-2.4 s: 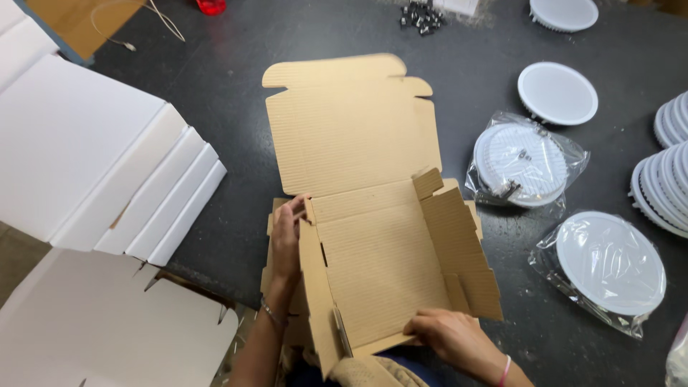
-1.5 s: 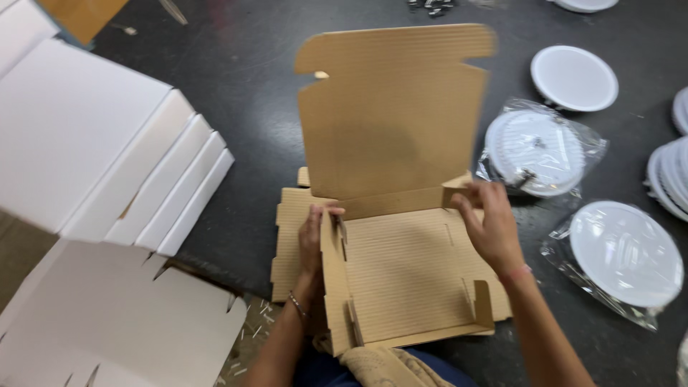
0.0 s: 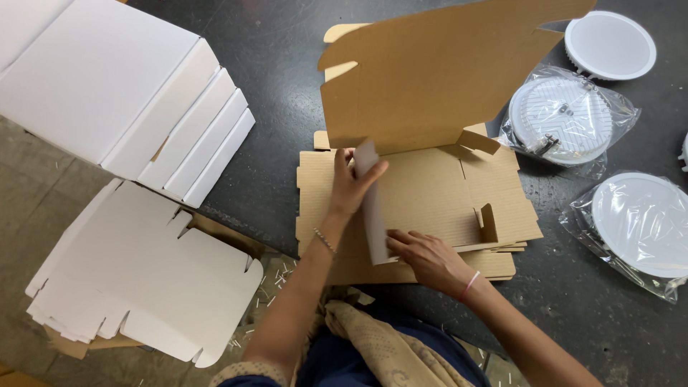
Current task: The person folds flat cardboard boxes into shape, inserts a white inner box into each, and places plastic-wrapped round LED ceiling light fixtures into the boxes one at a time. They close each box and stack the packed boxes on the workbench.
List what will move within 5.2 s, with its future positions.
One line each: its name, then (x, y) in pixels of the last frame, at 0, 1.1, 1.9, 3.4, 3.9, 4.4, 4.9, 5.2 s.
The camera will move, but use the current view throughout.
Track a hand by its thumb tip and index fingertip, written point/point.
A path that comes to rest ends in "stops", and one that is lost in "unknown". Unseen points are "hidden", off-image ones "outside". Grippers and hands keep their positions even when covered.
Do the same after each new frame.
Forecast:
white and brown cardboard mailer box: (425, 177) (444, 178) (421, 169) (419, 145) (408, 138) (407, 139) (405, 134) (404, 130)
left hand: (382, 166)/(360, 152) (404, 244)/(395, 215) (354, 186)/(358, 185) (377, 227)/(377, 219) (396, 209)/(378, 195) (403, 244)/(385, 192) (393, 210)/(387, 209) (394, 202)/(388, 205)
right hand: (404, 259)/(390, 243) (437, 264)/(429, 244) (383, 254)/(390, 239) (459, 237)/(459, 224) (456, 225)/(422, 182) (467, 207)/(419, 176) (460, 199)/(421, 169) (462, 179)/(425, 166)

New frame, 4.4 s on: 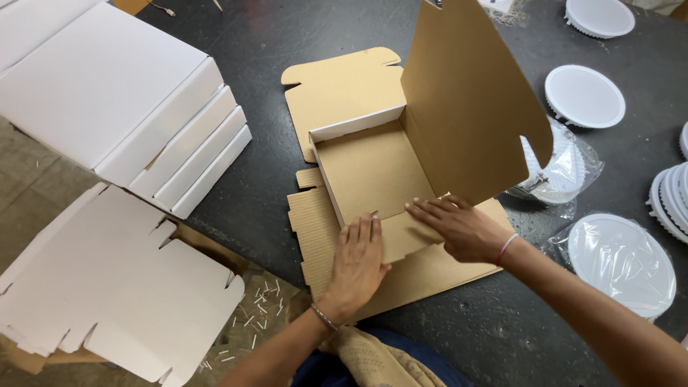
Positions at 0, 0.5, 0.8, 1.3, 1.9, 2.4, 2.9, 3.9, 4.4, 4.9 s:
white and brown cardboard mailer box: (398, 167) (396, 161) (395, 158) (387, 155) (391, 159) (372, 177) (380, 180) (401, 151) (401, 151) (407, 148)
plastic-wrapped round LED light: (621, 266) (621, 266) (621, 266) (621, 266) (621, 266) (621, 266) (623, 266) (405, 201) (387, 202) (387, 202)
left hand: (389, 269)/(374, 217) (380, 234)/(375, 233) (383, 227)/(376, 230) (374, 202)/(363, 185) (395, 216)/(377, 215) (440, 259)/(415, 218) (386, 258)/(397, 250) (307, 244)/(273, 224) (296, 202)/(278, 174) (346, 85)/(330, 66)
right hand: (452, 237)/(408, 203) (445, 228)/(410, 197) (448, 209)/(414, 194) (422, 188)/(404, 177) (394, 217)/(405, 203) (441, 212)/(450, 186) (558, 266)/(588, 247) (449, 206)/(457, 180) (435, 231)/(434, 222) (491, 107)/(510, 95)

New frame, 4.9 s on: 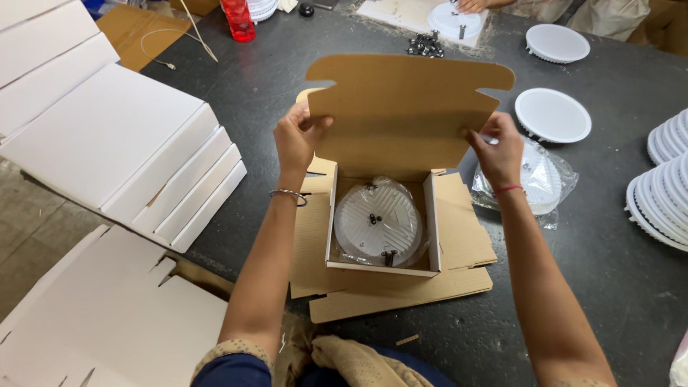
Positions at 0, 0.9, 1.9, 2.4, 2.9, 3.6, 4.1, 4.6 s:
white and brown cardboard mailer box: (392, 172) (387, 234) (394, 159) (391, 155) (396, 152) (394, 156) (395, 156) (401, 172)
left hand: (331, 119)/(316, 104) (338, 258)/(338, 226) (342, 133)/(316, 106) (336, 114)/(333, 113) (338, 95)/(334, 98) (339, 120)/(334, 120) (343, 173)/(337, 135) (319, 220)/(338, 174)
right hand: (465, 130)/(480, 118) (446, 259)/(436, 231) (460, 135)/(473, 123) (475, 121)/(467, 112) (472, 103)/(467, 96) (472, 124)/(468, 115) (457, 146)/(463, 139) (483, 169)/(454, 189)

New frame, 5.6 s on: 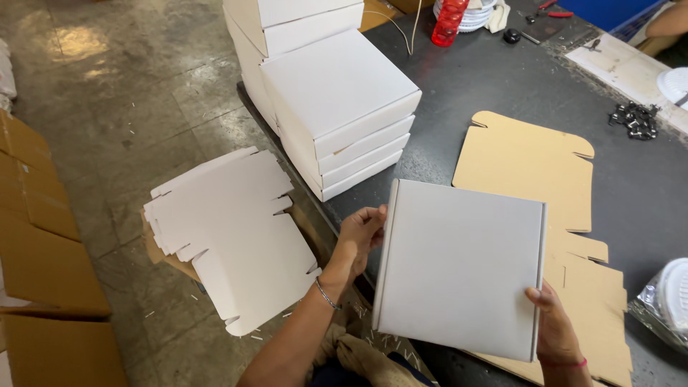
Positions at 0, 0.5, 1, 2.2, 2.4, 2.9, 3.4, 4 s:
white and brown cardboard mailer box: (460, 267) (421, 127) (351, 72) (326, 69) stops
white and brown cardboard mailer box: (554, 247) (554, 247) (554, 247) (554, 247) (554, 247) (521, 254) (515, 253) (512, 250)
left hand: (385, 206)/(387, 219) (339, 190)/(315, 174) (349, 151)/(284, 112) (316, 172)/(290, 146) (361, 215)/(345, 192) (386, 260)/(373, 240) (402, 251)/(394, 230) (392, 278)/(391, 266)
right hand: (532, 291)/(510, 270) (488, 179)/(465, 168) (410, 125)/(447, 109) (303, 336)/(301, 328) (392, 366)/(392, 359) outside/(556, 378) (575, 367)/(603, 363) (610, 370)/(588, 346)

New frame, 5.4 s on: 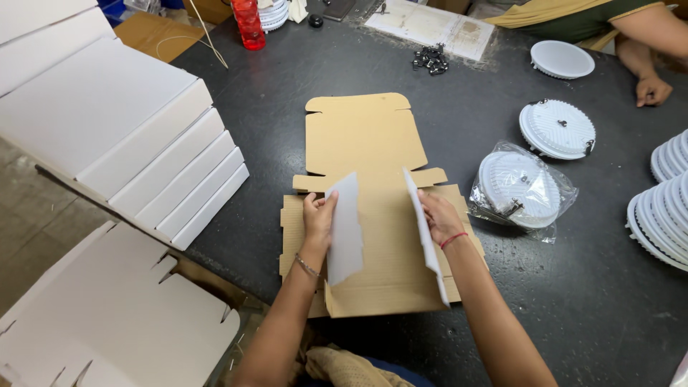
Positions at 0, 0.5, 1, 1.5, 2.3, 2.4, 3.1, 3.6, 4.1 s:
left hand: (336, 189)/(318, 187) (344, 213)/(341, 195) (336, 183)/(336, 188) (309, 175)/(322, 177) (355, 326)/(346, 293) (354, 320)/(346, 289) (281, 196)/(293, 189) (316, 165)/(341, 174) (326, 186)/(322, 176)
right hand: (421, 191)/(417, 191) (407, 212)/(417, 190) (420, 186)/(417, 194) (457, 181)/(437, 189) (410, 334)/(410, 324) (414, 331)/(415, 318) (398, 286)/(393, 285) (397, 287)/(394, 286) (400, 283)/(381, 274)

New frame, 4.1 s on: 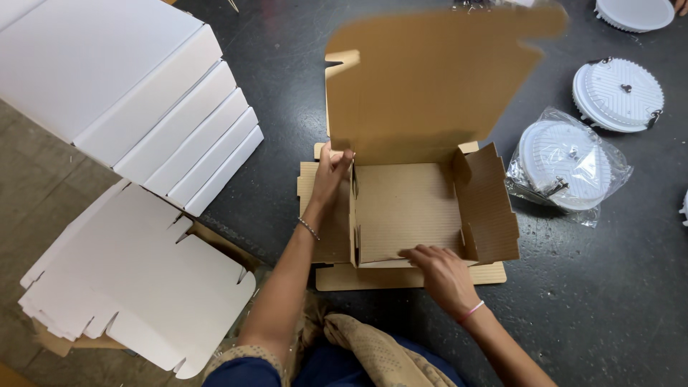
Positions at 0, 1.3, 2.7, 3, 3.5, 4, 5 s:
white and brown cardboard mailer box: (406, 177) (403, 174) (430, 184) (387, 164) (422, 181) (408, 188) (400, 175)
left hand: (346, 152)/(341, 141) (356, 177)/(339, 160) (401, 231)/(398, 227) (359, 194)/(346, 171) (331, 205)/(349, 199) (422, 302)/(391, 251) (399, 228)/(390, 233)
right hand: (421, 260)/(401, 249) (365, 254)/(384, 224) (417, 244)/(433, 242) (456, 220)/(443, 202) (517, 223)/(473, 204) (475, 258)/(447, 223) (461, 206)/(438, 209)

